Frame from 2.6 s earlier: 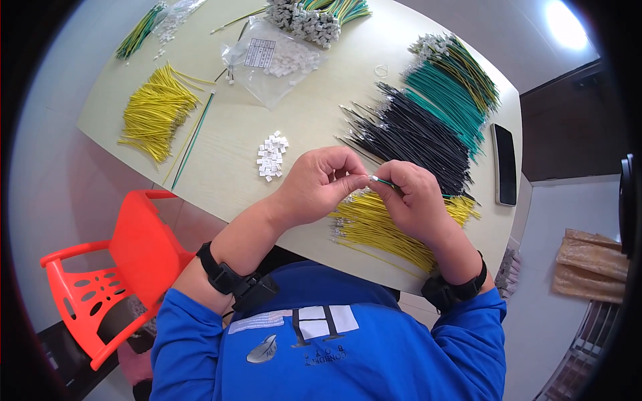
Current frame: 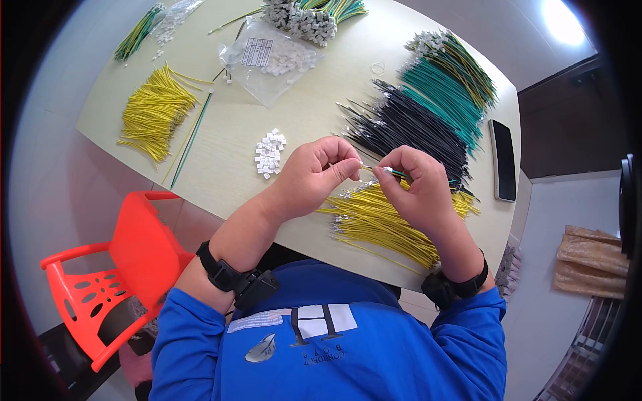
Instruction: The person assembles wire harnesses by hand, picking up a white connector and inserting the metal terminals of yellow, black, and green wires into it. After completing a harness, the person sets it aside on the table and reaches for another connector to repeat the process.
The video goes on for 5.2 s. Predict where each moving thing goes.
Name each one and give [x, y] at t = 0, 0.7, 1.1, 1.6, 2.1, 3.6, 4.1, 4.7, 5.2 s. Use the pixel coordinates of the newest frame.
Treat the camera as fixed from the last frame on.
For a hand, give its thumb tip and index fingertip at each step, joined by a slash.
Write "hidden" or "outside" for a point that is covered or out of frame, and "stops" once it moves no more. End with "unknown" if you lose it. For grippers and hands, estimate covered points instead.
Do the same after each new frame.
bunch of wire harnesses with white connectors: [399, 173] [395, 179] [394, 178] [398, 175] [392, 181] [442, 94] [421, 168] [416, 177] [412, 178]
black wire: [373, 167] [369, 169] [369, 171] [370, 174] [367, 176] [392, 176] [387, 173] [377, 172] [372, 172]
green wire: hidden hidden hidden hidden hidden hidden [382, 151] [380, 168] [374, 169]
right hand: [380, 172]/[385, 172] [378, 175]/[383, 175] [375, 175]/[380, 174] [377, 177]/[381, 175] [373, 178]/[376, 175] [431, 93]/[435, 89] [402, 156]/[397, 148] [389, 171]/[391, 168] [384, 170]/[386, 168]

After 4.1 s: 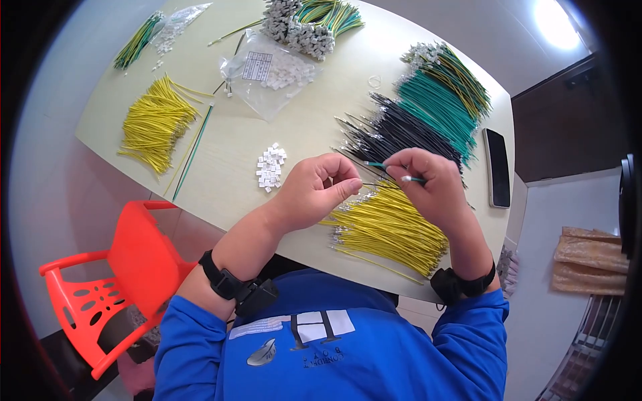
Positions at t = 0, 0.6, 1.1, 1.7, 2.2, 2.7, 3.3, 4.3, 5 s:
bunch of wire harnesses with white connectors: [417, 180] [413, 190] [409, 191] [402, 194] [399, 191] [394, 200] [451, 173] [406, 189] [403, 192]
small white connector: [360, 182] [360, 181] [360, 181] [361, 184] [361, 186] [362, 190] [428, 162] hidden hidden
black wire: [384, 186] [374, 185] [370, 185] hidden hidden hidden hidden hidden hidden
green wire: [379, 165] [377, 181] [372, 183] [367, 185] [367, 188] hidden hidden hidden hidden
right hand: [399, 169]/[394, 162] [386, 184]/[388, 182] [381, 184]/[384, 182] [375, 187]/[378, 185] [372, 190]/[379, 188] [370, 193]/[378, 193] [432, 168]/[431, 166] [393, 191]/[395, 183] [391, 193]/[392, 186]

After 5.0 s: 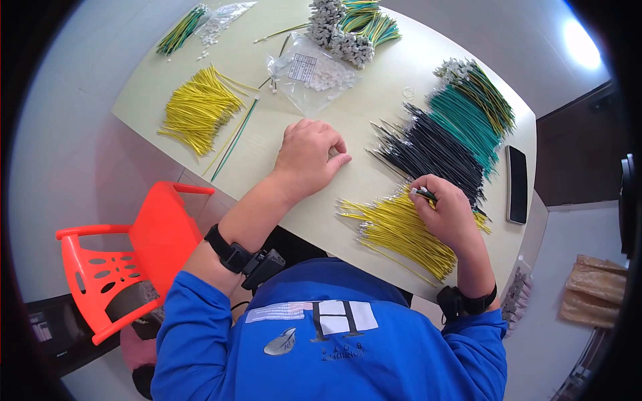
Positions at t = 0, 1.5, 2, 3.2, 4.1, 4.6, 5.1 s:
bunch of wire harnesses with white connectors: [426, 195] [422, 183] [419, 185] [418, 182] stops
left hand: [346, 159]/[337, 154] [384, 182]/[388, 173] [386, 186]/[390, 177] [389, 177]/[393, 170] [387, 180]/[389, 174] stops
right hand: [415, 195]/[417, 189] [405, 183]/[413, 182] [401, 187]/[408, 184] [403, 181]/[410, 180] stops

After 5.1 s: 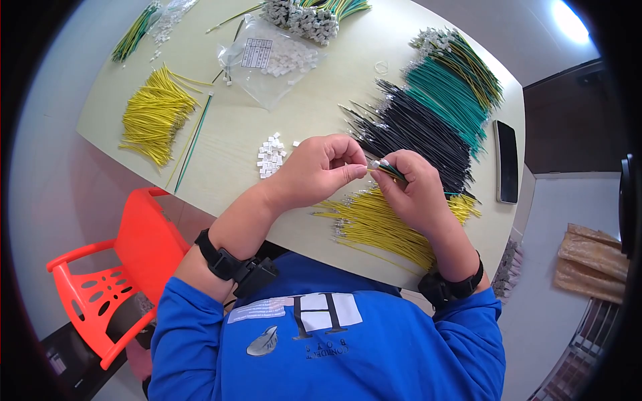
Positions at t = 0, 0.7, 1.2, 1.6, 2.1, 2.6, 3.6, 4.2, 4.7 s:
bunch of wire harnesses with white connectors: [392, 171] [391, 174] [415, 122] [428, 137] [408, 173] [403, 170] [398, 172] stops
yellow wire: [370, 170] [381, 177] [389, 181] [389, 176] [377, 168] hidden hidden hidden hidden
right hand: [375, 174]/[383, 169] [377, 175]/[382, 173] [403, 123]/[411, 119] [407, 133]/[412, 131] [386, 170]/[390, 165] [380, 170]/[385, 167] [379, 173]/[384, 171] stops

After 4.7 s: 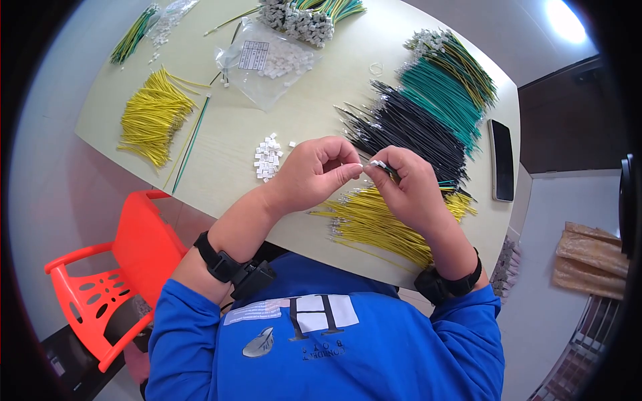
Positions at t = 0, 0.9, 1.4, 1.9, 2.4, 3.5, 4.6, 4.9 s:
bunch of wire harnesses with white connectors: [390, 171] [441, 95] [421, 167] [407, 181] [401, 183] [398, 179] [399, 176] [429, 178]
small white connector: [361, 166] [359, 165] [358, 164] [358, 163] [359, 165] [360, 169] [372, 162] [406, 167]
black wire: hidden hidden [382, 169] [371, 169] [367, 170] hidden hidden hidden
green wire: hidden hidden [384, 155] [373, 166] [367, 168] [366, 173] hidden hidden
right hand: [370, 172]/[377, 168] [430, 95]/[434, 93] [396, 158]/[398, 153] [381, 171]/[385, 169] [378, 175]/[380, 172] [374, 174]/[379, 173] [383, 173]/[387, 168] [414, 179]/[417, 171]

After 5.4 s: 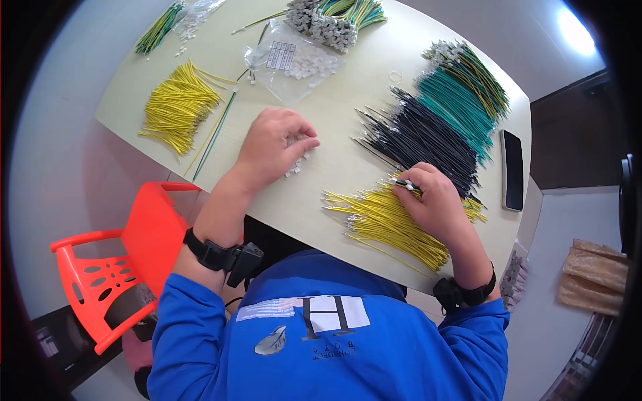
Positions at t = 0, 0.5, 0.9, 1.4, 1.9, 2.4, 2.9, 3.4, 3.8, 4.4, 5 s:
bunch of wire harnesses with white connectors: [411, 187] [422, 181] [449, 181] [437, 185] [416, 178] stops
yellow wire: hidden hidden [426, 168] [406, 170] [394, 173] stops
left hand: [311, 143]/[307, 135] [318, 146]/[312, 137] [316, 151]/[313, 144] [368, 157]/[374, 152] [379, 171]/[388, 160] [380, 172]/[385, 164] [379, 175]/[385, 164] [379, 173]/[384, 162] [378, 177]/[384, 168] [377, 168]/[385, 162] [378, 171]/[388, 161]
right hand: [399, 190]/[403, 184] [410, 177]/[414, 174] [431, 175]/[433, 170] [421, 179]/[418, 172] [404, 178]/[406, 170] [402, 177]/[408, 171] stops

